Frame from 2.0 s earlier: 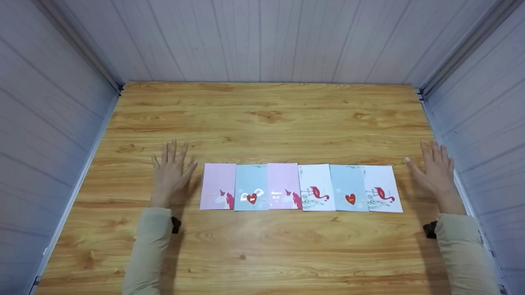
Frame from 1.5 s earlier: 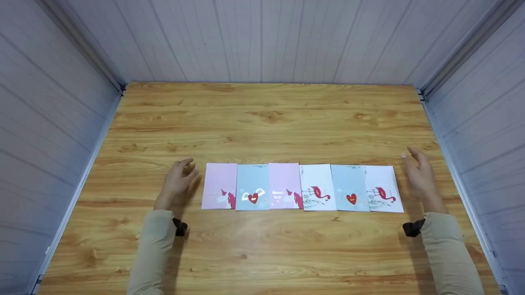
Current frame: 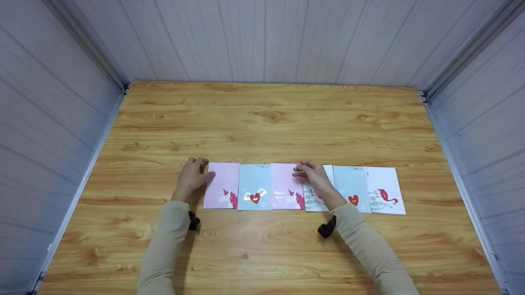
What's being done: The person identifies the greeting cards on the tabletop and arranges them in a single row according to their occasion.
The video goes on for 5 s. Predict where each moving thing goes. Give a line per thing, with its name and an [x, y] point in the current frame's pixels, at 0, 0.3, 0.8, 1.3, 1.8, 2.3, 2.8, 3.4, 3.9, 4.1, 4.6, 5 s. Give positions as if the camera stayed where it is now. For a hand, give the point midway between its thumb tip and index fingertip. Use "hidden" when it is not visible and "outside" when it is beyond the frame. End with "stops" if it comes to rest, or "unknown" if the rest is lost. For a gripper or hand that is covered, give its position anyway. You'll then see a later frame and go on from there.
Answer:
pink unicorn greeting card: [221, 185] [221, 185] [221, 185] [221, 185] [221, 185] [223, 185] [222, 182] [223, 173] [227, 164] [228, 159] [233, 148] [235, 145]
left hand: [208, 166] [209, 167] [209, 167] [209, 167] [209, 167] [206, 163] [205, 160] [205, 152] [209, 154] [211, 158] [215, 160] [217, 159]
right hand: [295, 162] [267, 165] [243, 164] [236, 164] [237, 163] [237, 163] [235, 167] [234, 174] [237, 165] [239, 160] [244, 149] [245, 147]

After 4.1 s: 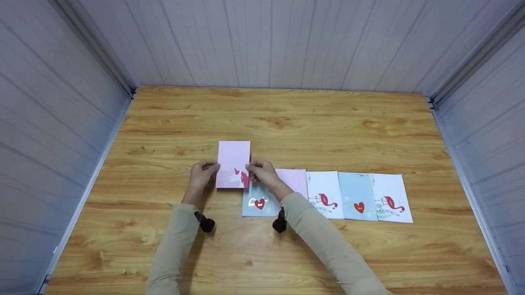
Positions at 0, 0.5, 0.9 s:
pink unicorn greeting card: [233, 164] [238, 153] [240, 150]
right hand: [244, 165] [249, 154] [250, 152]

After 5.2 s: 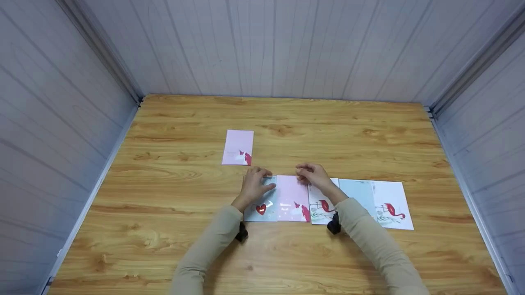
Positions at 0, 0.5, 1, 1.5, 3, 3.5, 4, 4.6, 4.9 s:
pink unicorn greeting card: [293, 198] [293, 198] [293, 198] [293, 198] [294, 185] [293, 178] [286, 161] [282, 154] [278, 152]
left hand: [271, 179] [277, 181] [277, 182] [277, 183] [275, 185] [275, 178] [268, 164] [265, 162] [261, 160]
right hand: [295, 167] [305, 174] [305, 177] [304, 176] [308, 164] [307, 163] [299, 171] [294, 165] [290, 162]

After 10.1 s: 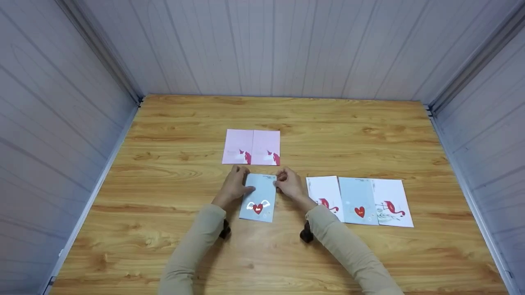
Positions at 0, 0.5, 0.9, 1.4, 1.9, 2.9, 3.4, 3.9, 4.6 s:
blue winged-heart greeting card: [258, 197] [260, 195] [261, 193] [265, 190] [266, 187] [278, 171] [293, 158] [298, 151] [296, 147]
left hand: [250, 178] [249, 181] [247, 186] [248, 190] [249, 196] [262, 184] [275, 167] [282, 160] [280, 156]
right hand: [273, 178] [275, 176] [277, 175] [280, 171] [283, 169] [289, 174] [304, 167] [309, 159] [307, 156]

